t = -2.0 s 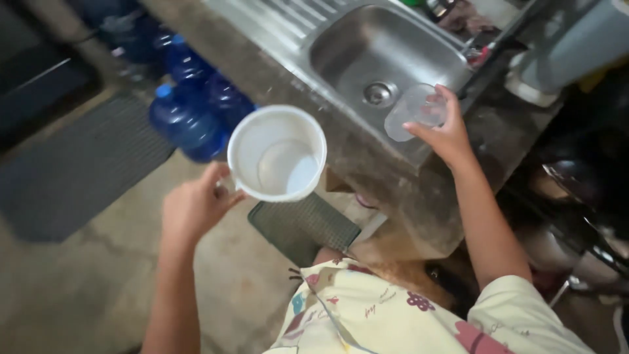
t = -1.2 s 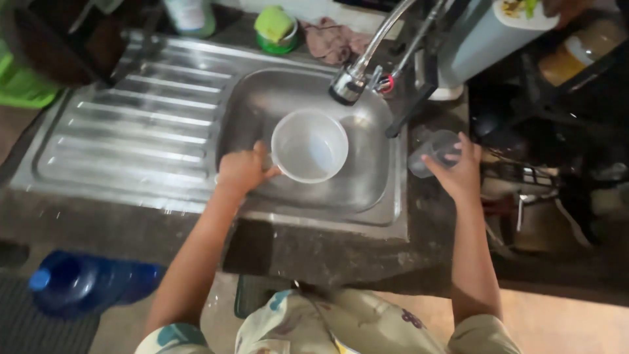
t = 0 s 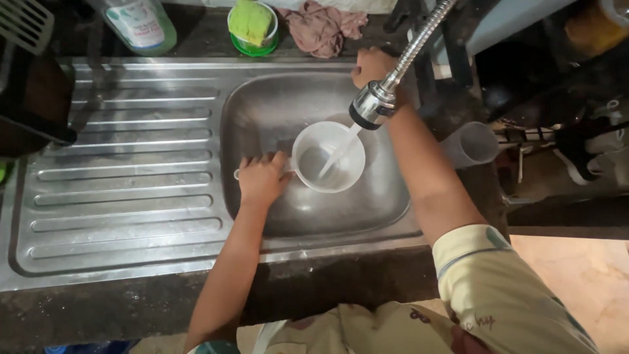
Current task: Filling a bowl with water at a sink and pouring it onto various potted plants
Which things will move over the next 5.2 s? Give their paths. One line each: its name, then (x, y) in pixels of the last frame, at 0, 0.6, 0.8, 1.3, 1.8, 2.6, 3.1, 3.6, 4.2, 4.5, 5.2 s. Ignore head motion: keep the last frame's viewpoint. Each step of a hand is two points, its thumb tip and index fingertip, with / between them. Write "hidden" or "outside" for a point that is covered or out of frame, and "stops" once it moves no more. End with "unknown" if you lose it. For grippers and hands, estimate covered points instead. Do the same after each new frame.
left hand: (292, 176)/(282, 160) (296, 179)/(288, 162) (298, 181)/(289, 164) (298, 181)/(291, 165) (300, 180)/(290, 159) (298, 185)/(289, 169) (299, 184)/(290, 167) (300, 183)/(291, 166) (299, 181)/(289, 167) (298, 182)/(290, 165) (296, 175)/(296, 150)

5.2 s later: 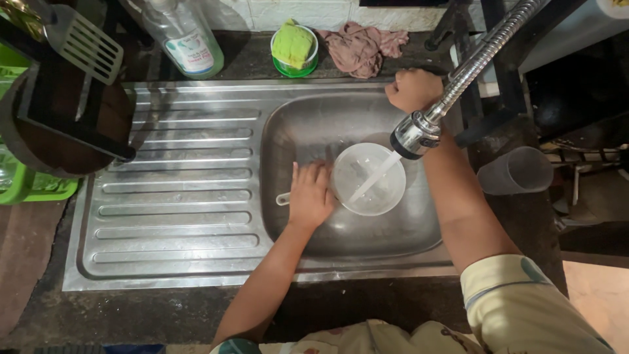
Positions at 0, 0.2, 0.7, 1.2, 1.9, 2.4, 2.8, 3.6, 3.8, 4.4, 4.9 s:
white plastic water dipper with handle: (369, 179) (369, 179) (366, 179) (364, 178) (364, 175) (363, 170) (361, 177) (495, 202) (565, 234) outside outside
clear plastic cup: (516, 172) (516, 172) (516, 172) (516, 172) (516, 172) (516, 172) (514, 168) outside outside outside outside
left hand: (330, 192)/(331, 168) (327, 186)/(324, 175) (320, 177)/(320, 167) (328, 180)/(321, 177) (331, 179)/(313, 194) (325, 169)/(310, 186) (322, 170)/(304, 187) (446, 177)/(414, 198) (526, 198)/(480, 214) outside outside
right hand: (396, 88)/(402, 88) (395, 81)/(409, 93) (392, 79)/(404, 90) (406, 73)/(418, 89) (408, 72)/(419, 85) (467, 179)/(476, 171) (481, 181)/(567, 174) outside outside outside outside

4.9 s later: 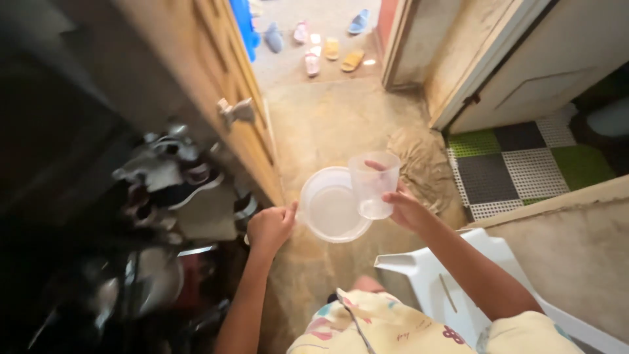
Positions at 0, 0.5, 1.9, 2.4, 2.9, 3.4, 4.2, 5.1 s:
white plastic water dipper with handle: (334, 205) (343, 80) outside outside outside outside outside outside
clear plastic cup: (374, 184) (373, 46) outside outside outside outside outside outside
left hand: (296, 205)/(288, 225) (311, 72)/(306, 93) outside outside outside outside outside outside
right hand: (384, 199)/(369, 164) (375, 53)/(370, 35) outside outside outside outside outside outside

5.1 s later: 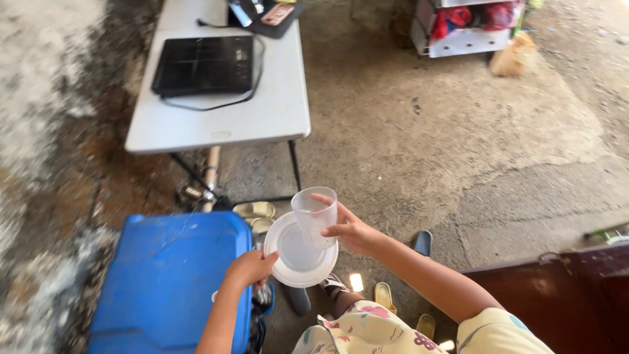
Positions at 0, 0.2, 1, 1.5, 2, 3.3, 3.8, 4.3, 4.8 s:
white plastic water dipper with handle: (300, 251) (323, 226) (439, 122) (511, 67) (589, 37) outside outside outside outside
clear plastic cup: (316, 216) (344, 192) (476, 100) (552, 40) (617, 18) outside outside outside outside
left hand: (279, 256)/(267, 283) (302, 228)/(288, 252) (428, 105)/(408, 119) (503, 48)/(488, 55) (577, 21)/(561, 32) outside outside outside outside
right hand: (320, 235)/(313, 194) (346, 211)/(348, 174) (475, 104)/(481, 95) (543, 42)/(559, 39) (607, 22)/(620, 22) outside outside outside outside

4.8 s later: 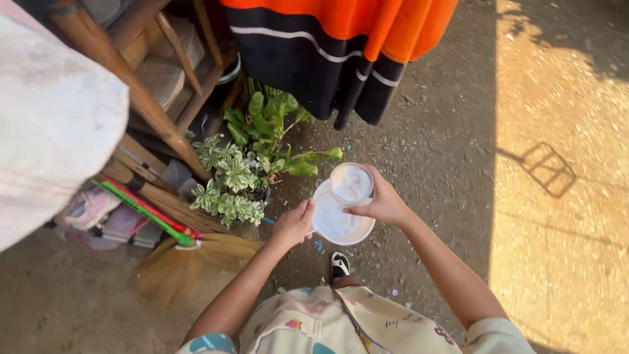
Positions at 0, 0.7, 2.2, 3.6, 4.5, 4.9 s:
white plastic water dipper with handle: (342, 212) (294, 166) (245, 78) (242, 84) (224, 108) (210, 148)
clear plastic cup: (351, 185) (288, 98) outside outside (266, 23) (244, 61)
left hand: (313, 204)/(312, 211) (265, 179)/(273, 191) (221, 90)/(245, 109) (219, 94)/(245, 115) (203, 129)/(230, 140) (188, 179)/(219, 181)
right hand: (344, 215)/(355, 170) (294, 122)/(282, 78) (275, 0)/outside outside (279, 33)/(250, 14) (260, 70)/(227, 55)

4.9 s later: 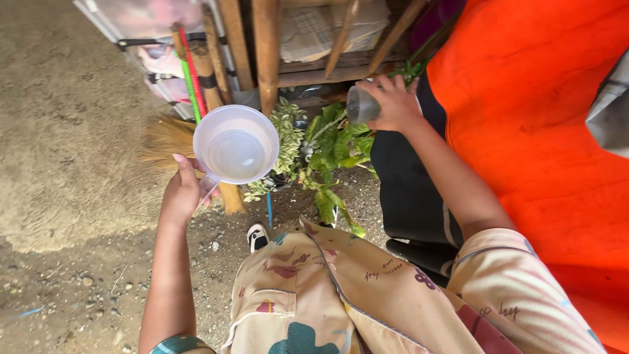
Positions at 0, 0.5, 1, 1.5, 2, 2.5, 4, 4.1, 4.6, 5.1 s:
white plastic water dipper with handle: (236, 145) (194, 159) (206, 144) (211, 137) (189, 145) (184, 153) (189, 161) (190, 160) (202, 149) (215, 128)
clear plastic cup: (365, 103) (295, 122) (247, 171) (249, 164) (286, 140) (315, 121) (294, 119) (294, 125) (288, 146) (254, 162)
left hand: (179, 154)/(211, 174) (154, 174)/(171, 183) (180, 173)/(172, 150) (193, 169)/(182, 146) (167, 166)/(167, 169) (163, 174)/(160, 180) (182, 191)/(162, 185) (183, 195)/(164, 181) (189, 184)/(175, 166) (202, 168)/(193, 140)
right hand: (368, 125)/(359, 83) (303, 143)/(286, 107) (242, 194)/(246, 156) (244, 181)/(248, 140) (289, 165)/(291, 122) (317, 144)/(318, 101) (309, 138)/(287, 97) (310, 145)/(286, 104) (295, 165)/(295, 128) (247, 183)/(257, 144)

